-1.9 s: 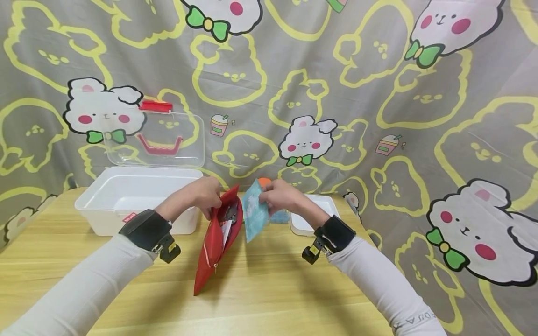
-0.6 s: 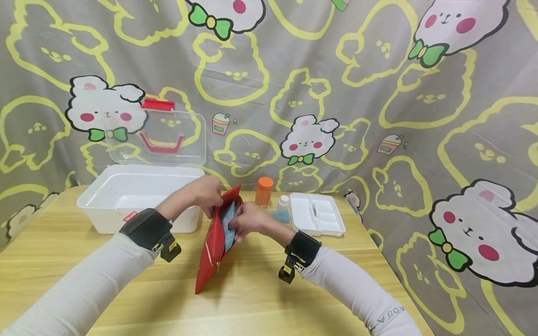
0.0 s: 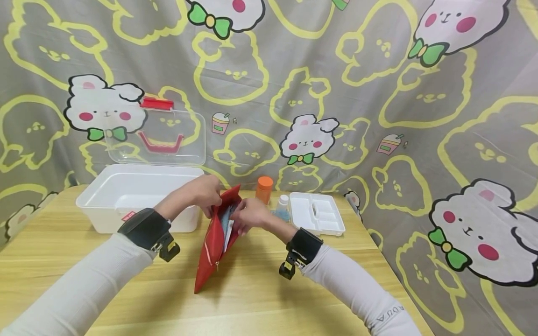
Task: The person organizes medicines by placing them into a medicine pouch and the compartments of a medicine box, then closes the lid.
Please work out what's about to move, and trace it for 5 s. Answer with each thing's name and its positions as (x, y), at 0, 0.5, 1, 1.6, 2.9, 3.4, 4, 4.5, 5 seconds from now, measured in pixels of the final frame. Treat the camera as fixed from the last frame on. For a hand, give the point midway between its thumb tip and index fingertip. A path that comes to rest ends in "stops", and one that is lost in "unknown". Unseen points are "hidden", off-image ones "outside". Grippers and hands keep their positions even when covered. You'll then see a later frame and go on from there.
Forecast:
yellow-green pill case: hidden (246, 214) (246, 217) (241, 233) (253, 240) (261, 229) (247, 209) (229, 219) (226, 219)
right hand: (232, 221) (249, 203) (240, 218) (242, 227) (249, 232) (263, 221) (253, 194) (232, 209) (224, 219)

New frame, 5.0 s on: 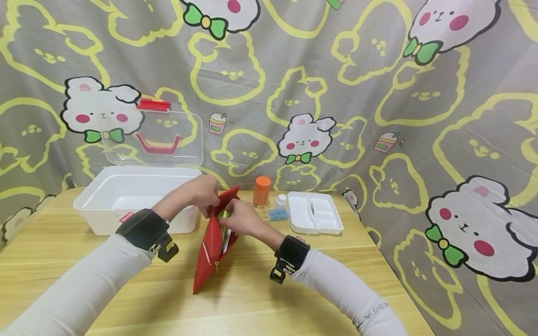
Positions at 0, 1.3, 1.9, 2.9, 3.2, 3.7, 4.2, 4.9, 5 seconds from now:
red zippered pouch: (215, 237) (218, 237) (210, 233) (232, 222) stops
yellow-green pill case: (224, 219) (224, 227) (215, 233) (234, 221) (238, 218) (237, 219) (237, 221) (242, 218) (241, 218)
left hand: (213, 207) (211, 207) (206, 210) (198, 212) (196, 208) stops
right hand: (222, 219) (233, 197) (242, 201) (273, 207) (278, 207) (278, 206) (253, 197) (196, 230) (195, 228)

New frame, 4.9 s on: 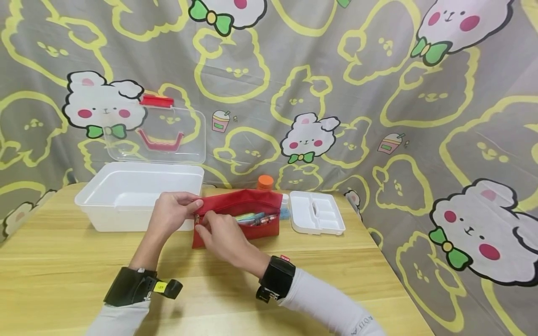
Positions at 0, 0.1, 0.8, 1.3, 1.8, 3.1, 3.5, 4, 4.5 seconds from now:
red zippered pouch: (237, 218) (237, 218) (238, 217) (236, 222) (236, 219) (223, 219) stops
left hand: (201, 203) (200, 203) (201, 209) (200, 209) (198, 205) (178, 203) (175, 208) (177, 216) (176, 222)
right hand: (199, 229) (198, 226) (199, 221) (201, 221) (213, 216) (275, 210) (269, 212) (267, 214) (265, 220)

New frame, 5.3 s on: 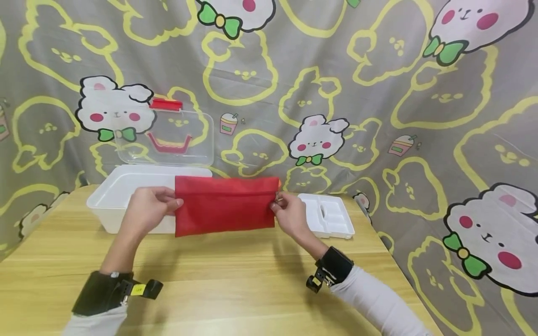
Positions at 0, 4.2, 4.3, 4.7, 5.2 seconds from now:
red zippered pouch: (226, 205) (164, 195) stops
right hand: (272, 204) (224, 160) (237, 158) (293, 172) (326, 203)

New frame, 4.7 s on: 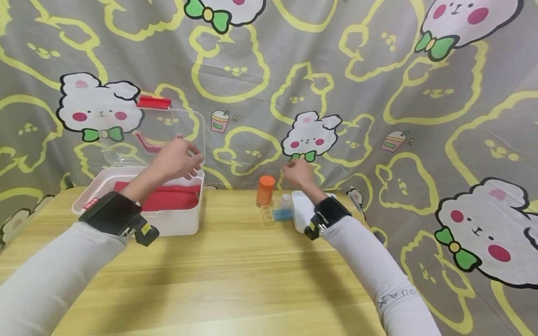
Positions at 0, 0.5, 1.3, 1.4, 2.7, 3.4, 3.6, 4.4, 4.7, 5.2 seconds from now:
white compartment tray: (318, 213) (318, 213) (319, 209) (320, 208) (263, 234) (247, 249) stops
left hand: (200, 159) (219, 185) (222, 207) (222, 208) (221, 215) (216, 229) stops
right hand: (287, 170) (319, 201) (324, 204) (324, 201) (260, 224) (243, 240) (243, 240) (243, 239) (242, 239) (254, 191)

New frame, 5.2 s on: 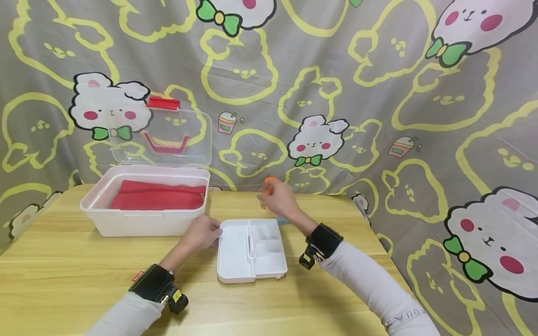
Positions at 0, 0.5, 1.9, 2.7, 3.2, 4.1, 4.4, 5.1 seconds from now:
orange bottle: (270, 189) (270, 189) (264, 186) (236, 225) (235, 244) (237, 253) stops
right hand: (260, 193) (269, 175) (264, 177) (236, 206) (234, 226) (235, 239) (234, 238) (258, 207)

